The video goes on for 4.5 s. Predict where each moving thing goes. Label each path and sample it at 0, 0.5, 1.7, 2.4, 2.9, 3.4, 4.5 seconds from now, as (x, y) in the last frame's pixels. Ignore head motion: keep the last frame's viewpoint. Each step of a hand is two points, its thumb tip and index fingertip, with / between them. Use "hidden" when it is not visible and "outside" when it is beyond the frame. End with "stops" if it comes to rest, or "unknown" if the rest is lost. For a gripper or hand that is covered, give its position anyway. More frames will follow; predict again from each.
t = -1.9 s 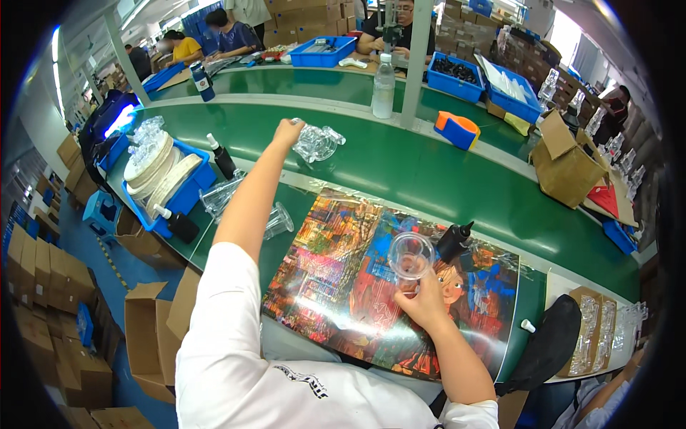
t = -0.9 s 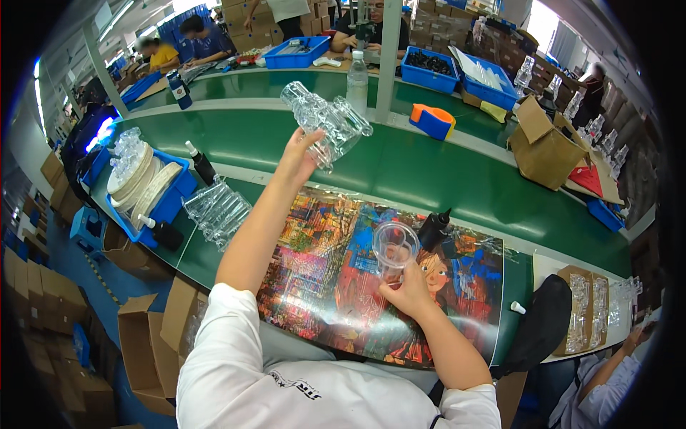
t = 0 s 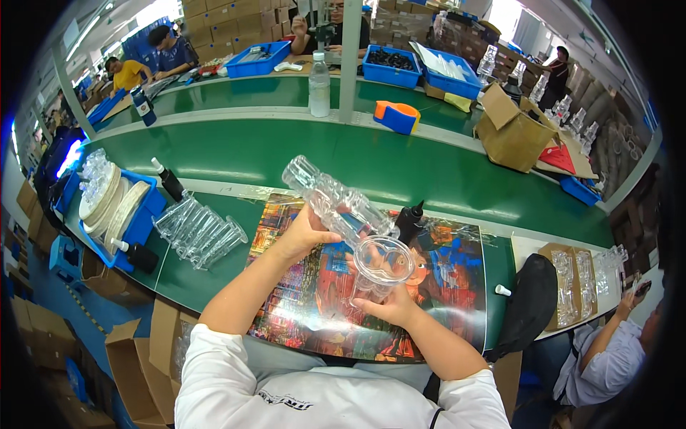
clear plastic rocket-shaped body: (341, 206) (320, 215) (298, 215) (303, 217) (308, 219) (314, 220) (314, 221)
clear flared plastic base: (379, 269) (344, 292) (325, 274) (327, 274) (332, 275) (304, 294) (300, 303)
left hand: (341, 238)/(338, 194) (287, 180)/(312, 184) (247, 169)/(281, 158) (252, 171)/(288, 161) (260, 172)/(295, 165) (271, 173)/(295, 166) (284, 176)/(295, 168)
right hand: (355, 304)/(369, 247) (347, 315)/(332, 283) (345, 298)/(338, 289) (345, 295)/(337, 286) (348, 294)/(340, 284) (352, 296)/(343, 289) (357, 284)/(349, 283)

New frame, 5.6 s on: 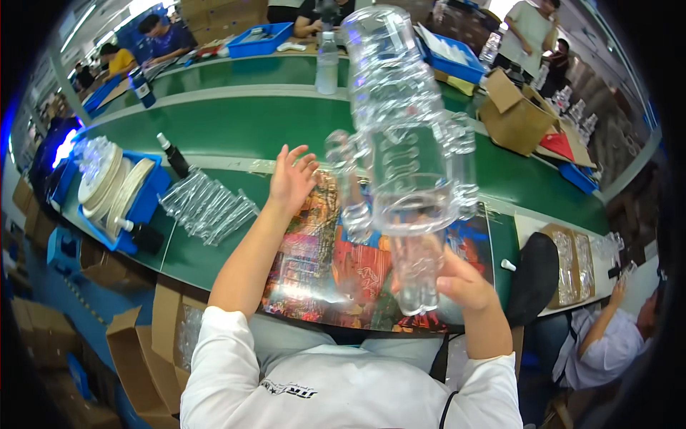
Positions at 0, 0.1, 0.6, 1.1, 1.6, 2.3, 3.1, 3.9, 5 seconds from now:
clear plastic rocket-shaped body: (399, 134) (451, 110) (433, 97) (381, 130) (328, 130) stops
clear flared plastic base: (416, 263) (455, 239) (466, 137) (419, 142) (416, 140) (391, 141) stops
black glue bottle with pointed nozzle: (420, 198) (420, 198) (420, 198) (420, 198) (420, 198) (420, 198) (412, 212) (434, 206) (448, 228)
clear flared plastic base: (233, 222) (233, 222) (233, 222) (233, 222) (233, 222) (233, 222) (228, 218) (286, 199) (361, 223)
right hand: (434, 289)/(402, 238) (459, 264)/(439, 212) (471, 157)/(475, 132) (428, 155)/(420, 134) (441, 153)/(429, 133) (443, 199)/(432, 197) (422, 196)/(413, 188) (441, 196)/(424, 202) (433, 236)/(446, 212)

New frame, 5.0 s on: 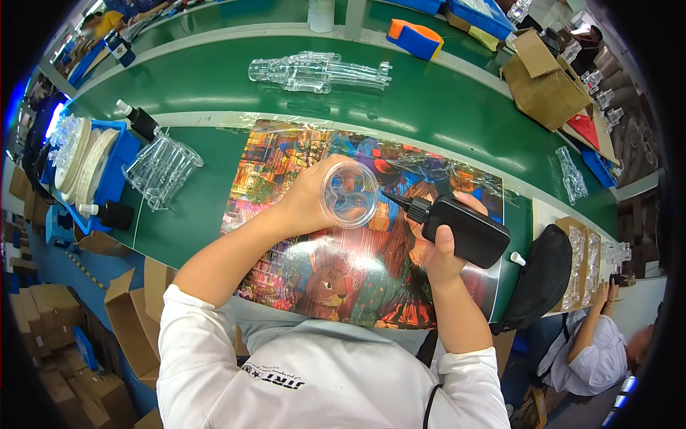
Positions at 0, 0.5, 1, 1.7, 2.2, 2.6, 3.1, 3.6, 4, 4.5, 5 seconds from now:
black glue bottle with pointed nozzle: (461, 230) (457, 233) (452, 242) (453, 242) stops
clear flared plastic base: (348, 194) (347, 192) (347, 191) (347, 190) (346, 189) (346, 188) (346, 186) (346, 184) (349, 180) (352, 177) (353, 174)
right hand: (438, 229)/(460, 195) (426, 235)/(455, 198) (413, 241)/(450, 209) (422, 247)/(449, 206) (427, 242)/(450, 203) stops

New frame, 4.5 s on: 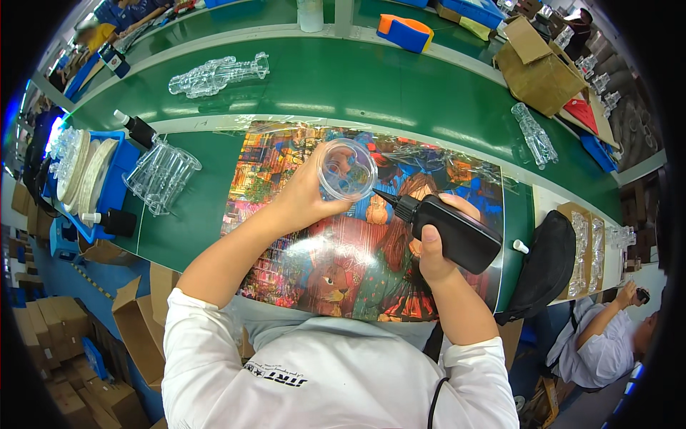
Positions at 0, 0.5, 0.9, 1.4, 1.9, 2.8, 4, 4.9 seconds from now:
left hand: (353, 202)/(349, 152) (352, 200)/(346, 151) (352, 199)/(345, 151) (353, 201)/(343, 154) (348, 198)/(345, 147) (348, 196)/(348, 154) (347, 195)/(350, 150) (349, 194)/(353, 138)

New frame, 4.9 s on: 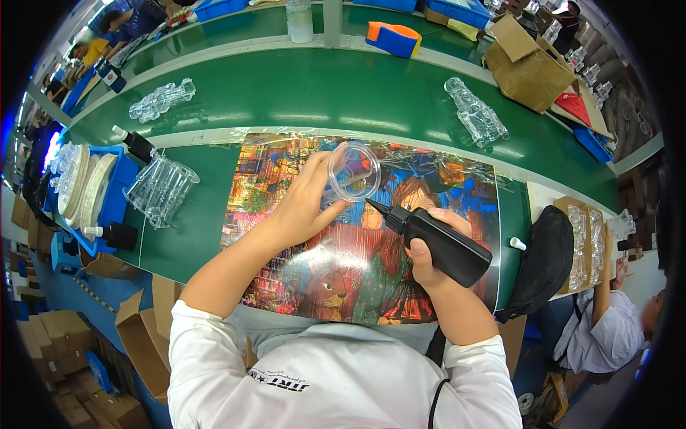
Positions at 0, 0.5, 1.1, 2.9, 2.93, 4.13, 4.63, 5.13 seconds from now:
black glue bottle with pointed nozzle: (444, 245) (444, 245) (450, 238) (452, 242) (452, 241) (448, 246) (445, 248) (458, 235)
clear flared plastic base: (352, 174) (347, 174) (345, 178) (341, 179) (341, 179) (340, 181) (340, 181) (336, 177)
left hand: (343, 201)/(343, 147) (343, 204)/(337, 149) (341, 205)/(335, 152) (342, 207)/(333, 149) (341, 206)/(333, 149) (353, 203)/(331, 166) stops
right hand: (406, 249)/(435, 209) (406, 242)/(434, 209) (418, 241)/(442, 202) (420, 246)/(443, 203) (419, 246)/(443, 203) (412, 246)/(438, 209) (405, 247)/(426, 214) (417, 231)/(449, 194)

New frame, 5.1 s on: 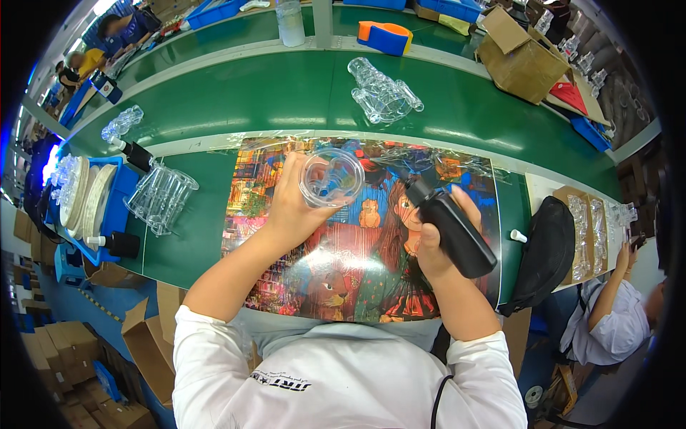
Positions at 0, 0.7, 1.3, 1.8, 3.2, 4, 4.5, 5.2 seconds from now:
black glue bottle with pointed nozzle: (454, 231) (347, 222) (347, 222) (347, 222) (347, 222) (347, 222) (347, 222) hidden
clear flared plastic base: (332, 178) (278, 149) (416, 157) (418, 163) (356, 206) (357, 206) (359, 208) (349, 223)
clear plastic rocket-shaped body: (383, 93) (383, 93) (383, 93) (359, 94) (315, 95) (332, 103) (337, 102) (276, 137)
left hand: (345, 200)/(325, 165) (309, 158)/(283, 132) (351, 90)/(336, 78) (357, 76)/(318, 72) (254, 57)/(316, 40) (276, 57)/(337, 46) (277, 61)/(337, 47) (202, 59)/(282, 6)
right hand: (414, 228)/(445, 189) (387, 206)/(366, 179) (388, 190)/(395, 164) (394, 189)/(404, 171) (365, 222)/(351, 215) (362, 221)/(352, 209) (361, 222)/(354, 210) (355, 246)/(350, 225)

